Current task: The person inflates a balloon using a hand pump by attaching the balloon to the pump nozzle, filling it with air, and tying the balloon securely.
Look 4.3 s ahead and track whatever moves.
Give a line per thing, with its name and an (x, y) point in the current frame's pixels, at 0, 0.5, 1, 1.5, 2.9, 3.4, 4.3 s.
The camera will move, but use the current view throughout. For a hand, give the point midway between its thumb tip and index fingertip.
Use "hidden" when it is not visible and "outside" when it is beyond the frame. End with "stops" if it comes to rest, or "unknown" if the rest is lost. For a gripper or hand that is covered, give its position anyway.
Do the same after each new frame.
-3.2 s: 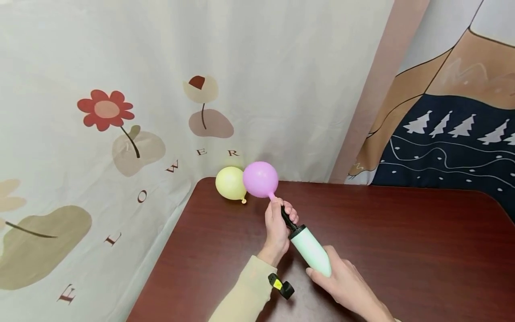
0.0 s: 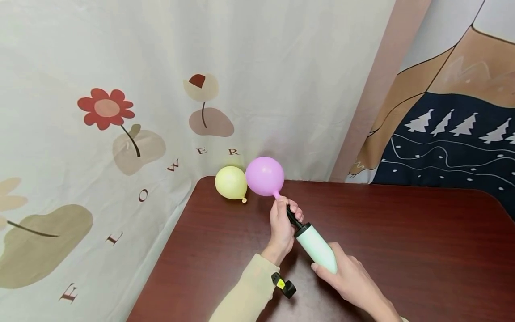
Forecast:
purple balloon: (265, 176) (244, 172) (249, 173) (264, 178) (263, 180) (250, 174) (258, 173)
mint green hand pump: (313, 244) (315, 258) (323, 266) (311, 251) stops
left hand: (280, 201) (257, 191) (262, 195) (277, 204) (281, 205) (264, 195) (273, 200)
right hand: (310, 258) (317, 277) (325, 284) (309, 266) (310, 263) (314, 271) (313, 264)

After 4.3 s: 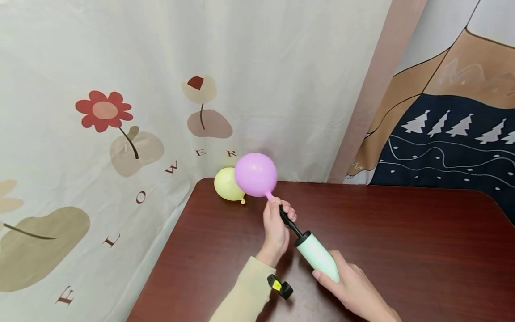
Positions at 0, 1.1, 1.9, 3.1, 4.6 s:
purple balloon: (256, 174) (238, 173) (257, 176) (252, 174) (250, 177)
mint green hand pump: (314, 252) (325, 269) (307, 246) (320, 262) (317, 262)
left hand: (271, 201) (253, 193) (273, 201) (270, 200) (258, 196)
right hand: (312, 265) (329, 287) (305, 258) (320, 276) (317, 276)

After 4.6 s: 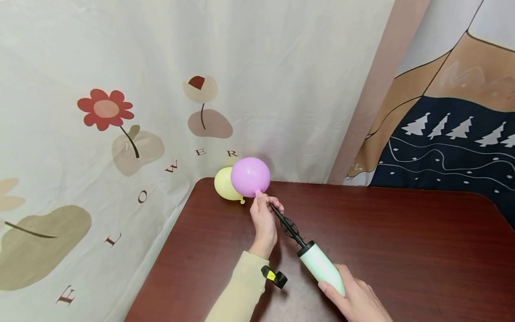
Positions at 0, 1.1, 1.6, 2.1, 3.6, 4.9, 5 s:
purple balloon: (250, 177) (254, 184) (262, 186) (268, 186) (305, 192) (291, 213) (290, 214)
mint green hand pump: (316, 262) (400, 252) (403, 252) (404, 251) (413, 259) stops
left hand: (258, 196) (260, 211) (267, 213) (271, 214) (303, 233) (311, 236) (312, 238)
right hand: (317, 276) (404, 265) (408, 268) (403, 254) (295, 223) (305, 240) (305, 242)

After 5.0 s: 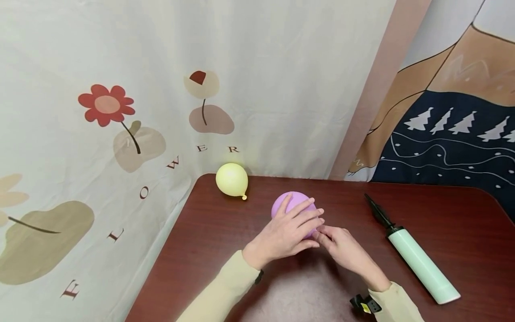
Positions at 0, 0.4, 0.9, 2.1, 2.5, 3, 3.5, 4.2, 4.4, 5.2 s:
purple balloon: (292, 210) (295, 229) (282, 219) (267, 209) (273, 217) (275, 204) (282, 219) (293, 270) (294, 277) (305, 249)
left hand: (314, 233) (309, 237) (302, 234) (294, 224) (303, 225) (299, 219) (301, 232) (319, 259) (318, 258) (312, 213)
right hand: (307, 238) (306, 243) (312, 242) (339, 253) (338, 245) (337, 245) (354, 240) (348, 210) (339, 211) (315, 233)

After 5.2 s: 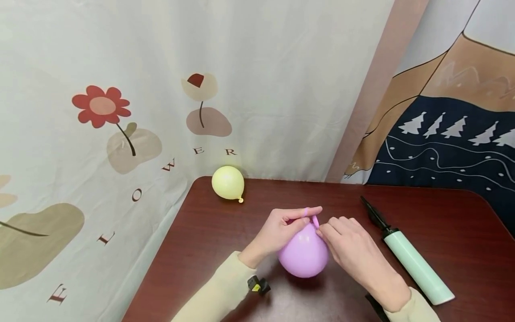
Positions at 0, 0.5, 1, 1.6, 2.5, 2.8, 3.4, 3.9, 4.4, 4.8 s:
purple balloon: (303, 251) (305, 239) (303, 223) (312, 262) (307, 273) (306, 275) (304, 278) (308, 278) (308, 271) (306, 267)
left hand: (309, 216) (318, 224) (316, 227) (315, 237) (315, 248) (314, 248) (311, 258) (314, 258) (312, 251) (315, 250)
right hand: (313, 235) (315, 236) (316, 239) (319, 228) (317, 242) (316, 244) (319, 257) (322, 260) (318, 251) (322, 240)

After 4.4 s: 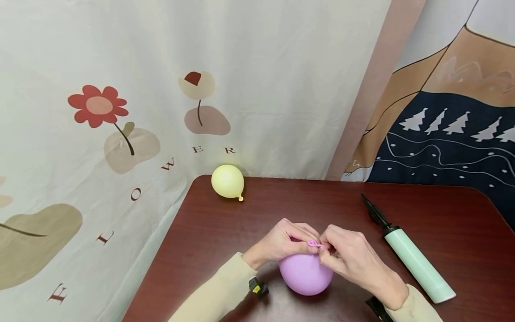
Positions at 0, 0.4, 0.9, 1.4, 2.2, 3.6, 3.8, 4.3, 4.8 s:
purple balloon: (307, 270) (305, 266) (316, 260) (316, 262) (310, 258) (301, 262) (304, 258) (312, 254) (314, 248)
left hand: (311, 250) (315, 249) (316, 237) (317, 232) (309, 228) (307, 238) (306, 241) (312, 230) (310, 224)
right hand: (317, 251) (321, 240) (323, 232) (322, 229) (315, 227) (310, 232) (310, 231) (315, 226) (312, 224)

